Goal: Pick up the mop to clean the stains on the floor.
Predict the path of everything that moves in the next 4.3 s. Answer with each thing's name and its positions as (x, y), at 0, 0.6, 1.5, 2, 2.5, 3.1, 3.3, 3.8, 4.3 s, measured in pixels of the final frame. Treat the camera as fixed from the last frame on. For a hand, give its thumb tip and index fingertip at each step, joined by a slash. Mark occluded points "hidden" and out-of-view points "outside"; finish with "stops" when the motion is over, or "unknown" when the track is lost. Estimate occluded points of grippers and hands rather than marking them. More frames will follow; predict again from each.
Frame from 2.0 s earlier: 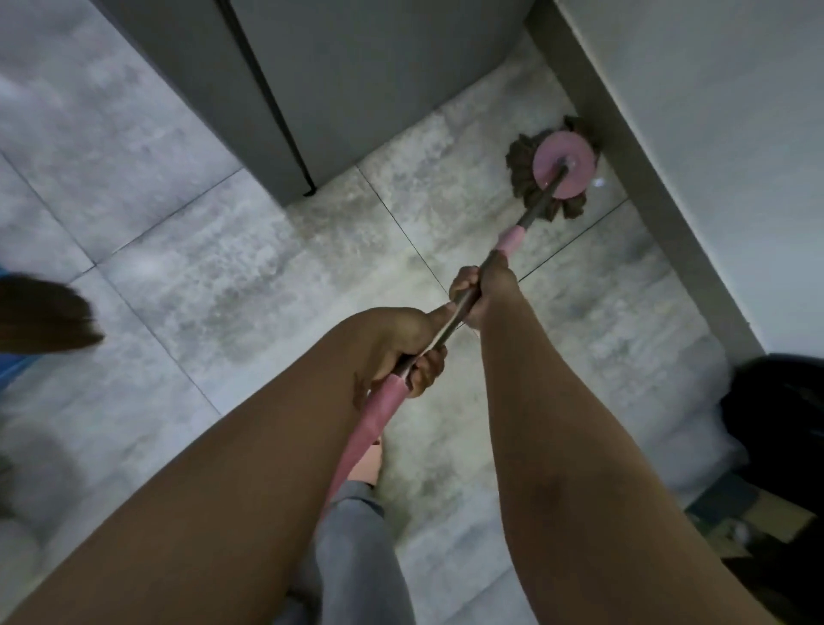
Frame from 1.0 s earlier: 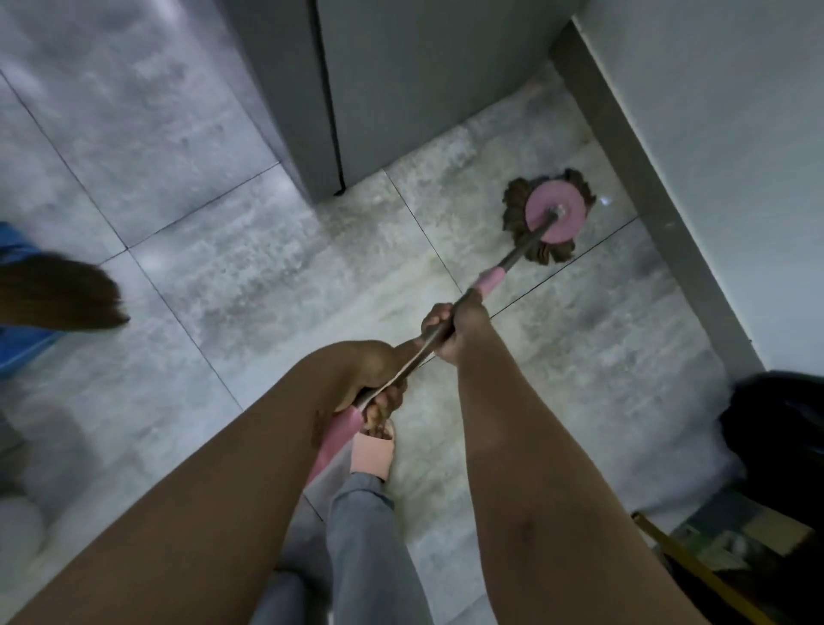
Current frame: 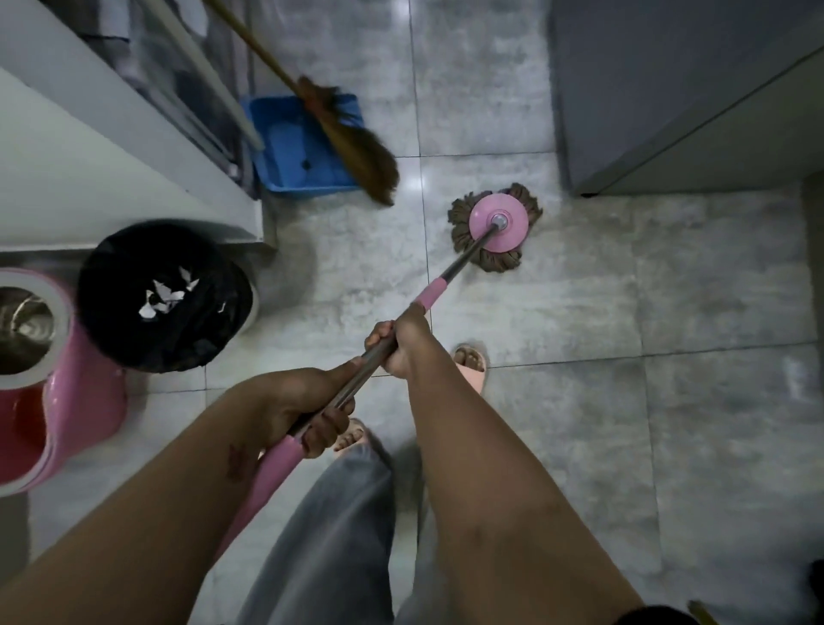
pink spin mop: (431, 292) (480, 105) (476, 170) (456, 142) (443, 59) (382, 258) (398, 313) (473, 365) (592, 367)
left hand: (369, 356)/(343, 405) (461, 165)/(460, 200) (431, 230)/(415, 267) (408, 197)/(396, 232) (420, 115)/(419, 147) (327, 332)/(305, 382) (331, 387)/(294, 441) (404, 410)/(363, 454) (540, 415)/(507, 454)
right hand: (416, 296)/(383, 315) (471, 120)/(453, 154) (459, 186)/(442, 218) (444, 155)/(420, 186) (438, 75)/(415, 107) (369, 273)/(348, 301) (381, 321)/(353, 334) (462, 355)/(425, 375) (556, 357)/(526, 374)

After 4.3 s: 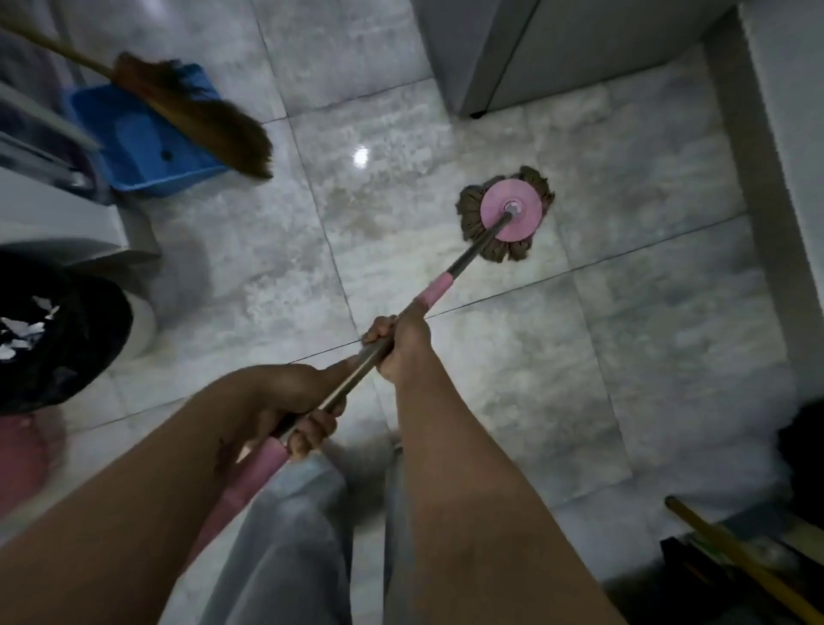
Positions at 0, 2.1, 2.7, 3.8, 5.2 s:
pink spin mop: (436, 289) (662, 245) (673, 354) (533, 438) (262, 541)
left hand: (370, 354)/(331, 405) (596, 286)/(570, 325) (609, 373)/(582, 396) (454, 483)/(414, 522) (113, 579)/(103, 568)
right hand: (417, 290)/(385, 315) (626, 255)/(601, 259) (676, 349)/(597, 353) (508, 413)/(465, 422) (242, 518)/(250, 513)

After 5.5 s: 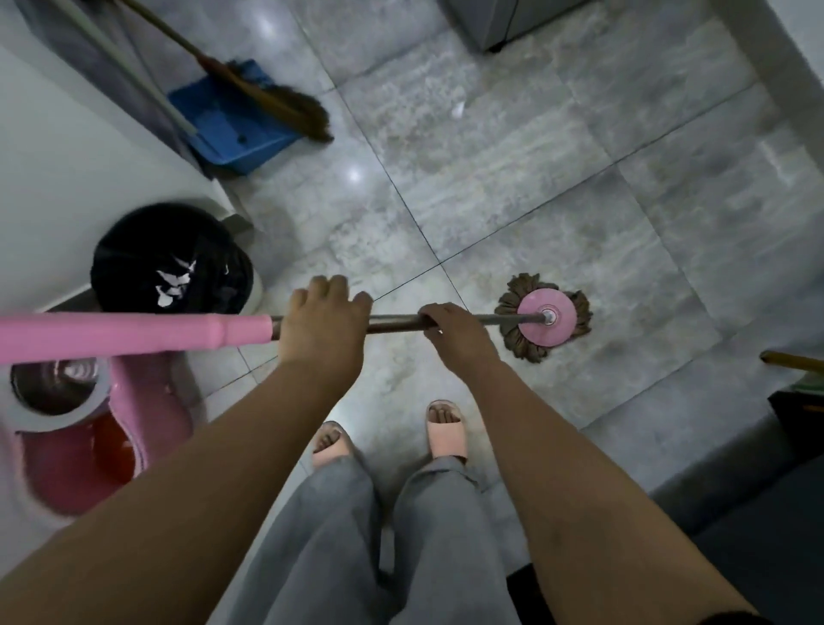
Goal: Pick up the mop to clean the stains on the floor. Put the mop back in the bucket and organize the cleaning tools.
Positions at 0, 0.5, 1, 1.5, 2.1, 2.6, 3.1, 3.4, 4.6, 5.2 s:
pink spin mop: (431, 322) (450, 298) (344, 300) outside outside outside outside outside outside outside
left hand: (355, 319)/(362, 305) (403, 286)/(398, 275) (193, 271)/(191, 239) unknown
right hand: (430, 330)/(423, 314) (453, 305)/(449, 291) (311, 320)/(315, 300) outside unknown

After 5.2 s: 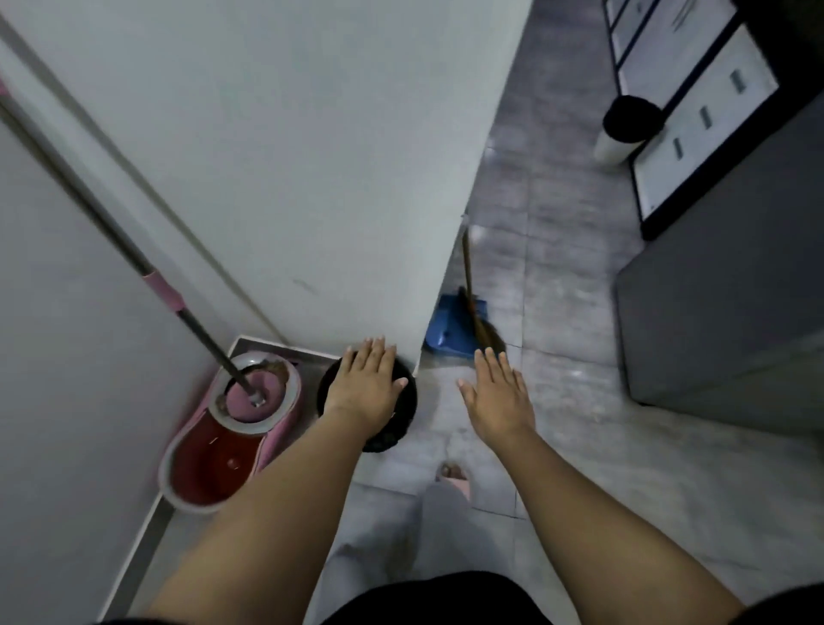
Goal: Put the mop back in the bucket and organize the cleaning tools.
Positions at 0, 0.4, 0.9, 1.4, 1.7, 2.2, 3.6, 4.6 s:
brown grass broom: (472, 309) (472, 309) (472, 309) (475, 289) (491, 299) (514, 380) (174, 593) (146, 594)
blue long-handled dustpan: (452, 327) (452, 327) (452, 327) (453, 318) (469, 324) (487, 407) (166, 613) (156, 610)
left hand: (401, 371)/(387, 335) (516, 323)/(500, 298) (485, 243)/(456, 235) (465, 230)/(454, 230) (486, 247)/(471, 243) (497, 352)/(483, 346) outside outside
right hand: (464, 375)/(482, 347) (553, 323)/(560, 304) (505, 231)/(501, 219) (467, 221)/(466, 221) (503, 232)/(502, 231) (523, 336)/(521, 330) outside outside

